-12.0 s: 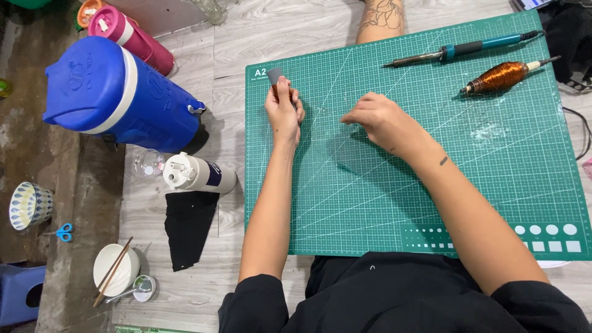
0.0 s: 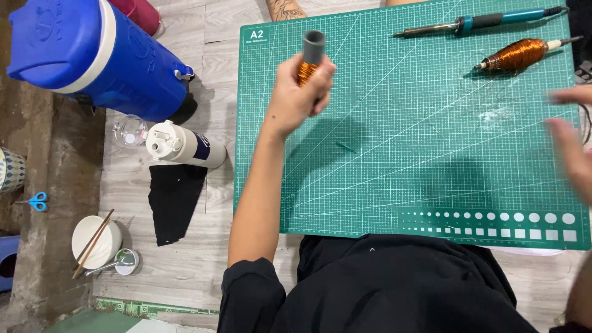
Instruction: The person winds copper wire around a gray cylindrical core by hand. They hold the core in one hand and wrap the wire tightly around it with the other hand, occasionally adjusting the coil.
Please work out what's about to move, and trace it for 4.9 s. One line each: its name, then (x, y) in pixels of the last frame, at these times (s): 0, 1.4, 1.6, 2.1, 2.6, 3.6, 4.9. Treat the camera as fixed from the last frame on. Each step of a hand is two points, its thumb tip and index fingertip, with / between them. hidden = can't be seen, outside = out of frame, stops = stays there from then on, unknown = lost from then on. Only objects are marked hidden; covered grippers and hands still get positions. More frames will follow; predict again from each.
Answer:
gray cylindrical core wound with copper wire: (308, 68) (386, 135) (385, 119) (381, 103) (386, 115) (383, 125) (383, 139)
left hand: (333, 68)/(333, 71) (391, 132)/(385, 155) (387, 118)/(388, 131) (380, 105)/(384, 117) (391, 115)/(382, 136) (391, 132)/(377, 145) (383, 146)/(388, 150)
right hand: (550, 114)/(554, 91) (405, 120)/(405, 115) (406, 120)/(406, 115) (401, 120)/(407, 117) (403, 114)/(404, 117) (402, 129)/(402, 124) (406, 135)/(401, 126)

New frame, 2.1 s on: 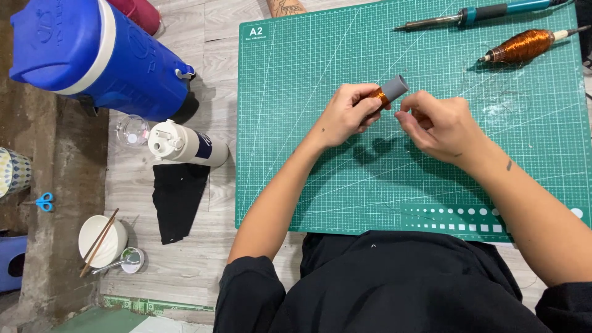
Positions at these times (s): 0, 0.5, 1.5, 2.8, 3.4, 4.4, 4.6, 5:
gray cylindrical core wound with copper wire: (379, 98) (384, 110) (382, 120) (382, 135) (383, 107) (394, 130) (392, 118) (385, 111)
left hand: (378, 101)/(382, 112) (389, 111)/(381, 133) (390, 128)/(377, 141) (382, 142)/(387, 147) (387, 117)/(385, 113) (396, 143)/(390, 134) (394, 128)/(389, 120) (391, 123)/(393, 107)
right hand: (401, 115)/(406, 111) (402, 109)/(403, 112) (402, 124)/(402, 119) (406, 131)/(400, 122) (405, 124)/(406, 121) (416, 132)/(416, 127) (413, 128)/(413, 122) (414, 124)/(419, 126)

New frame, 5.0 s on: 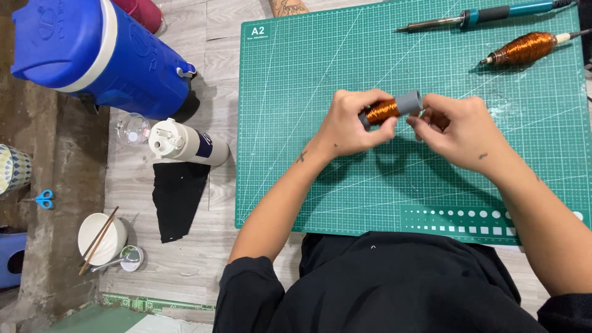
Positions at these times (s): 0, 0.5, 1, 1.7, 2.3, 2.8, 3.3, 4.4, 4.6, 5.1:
gray cylindrical core wound with copper wire: (387, 110) (399, 139) (390, 106) (396, 145) (393, 116) (399, 133) (389, 104) (410, 115) (409, 91) (402, 123)
left hand: (393, 122)/(395, 106) (399, 151)/(385, 143) (394, 115)/(392, 91) (398, 154)/(390, 133) (395, 130)/(389, 108) (393, 143)/(392, 118) (396, 95)/(410, 81) (390, 116)/(396, 88) (393, 98)/(389, 76) (386, 130)/(392, 112)
right hand: (416, 123)/(421, 126) (417, 122)/(417, 118) (412, 127)/(412, 124) (411, 126)/(413, 122) (409, 129)/(403, 120) (414, 126)/(413, 123) (413, 124)/(414, 121) (417, 124)/(409, 107) (415, 113)/(404, 119) (435, 102)/(427, 98)

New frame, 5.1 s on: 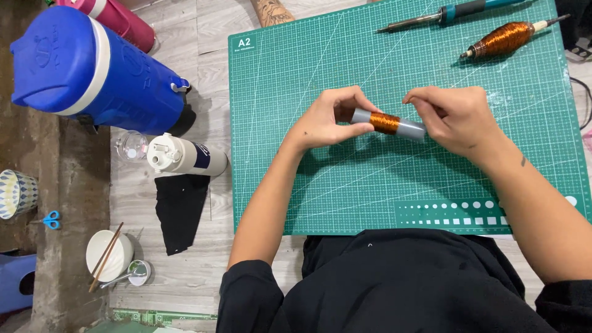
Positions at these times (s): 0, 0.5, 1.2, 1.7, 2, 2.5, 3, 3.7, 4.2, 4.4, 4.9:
gray cylindrical core wound with copper wire: (386, 124) (372, 96) (371, 117) (370, 122) (367, 110) (359, 97) (382, 134) (374, 123) (370, 102) (363, 109) (376, 130)
left hand: (371, 131)/(375, 114) (360, 109)/(363, 87) (359, 128)/(366, 108) (358, 136)/(384, 107) (354, 116)/(377, 97) (366, 107)/(365, 89) (381, 149)/(388, 127) (376, 134)/(378, 115) (381, 113)/(384, 91) (365, 121)/(366, 103) (376, 147)/(395, 112)
right hand: (417, 101)/(409, 98) (400, 128)/(389, 122) (410, 112)/(400, 114) (402, 132)/(398, 131) (397, 126)/(395, 127) (395, 126)/(405, 136) (409, 121)/(399, 115) (403, 127)/(393, 122) (400, 132)/(393, 128) (399, 132)/(391, 128) (415, 128)/(398, 120)

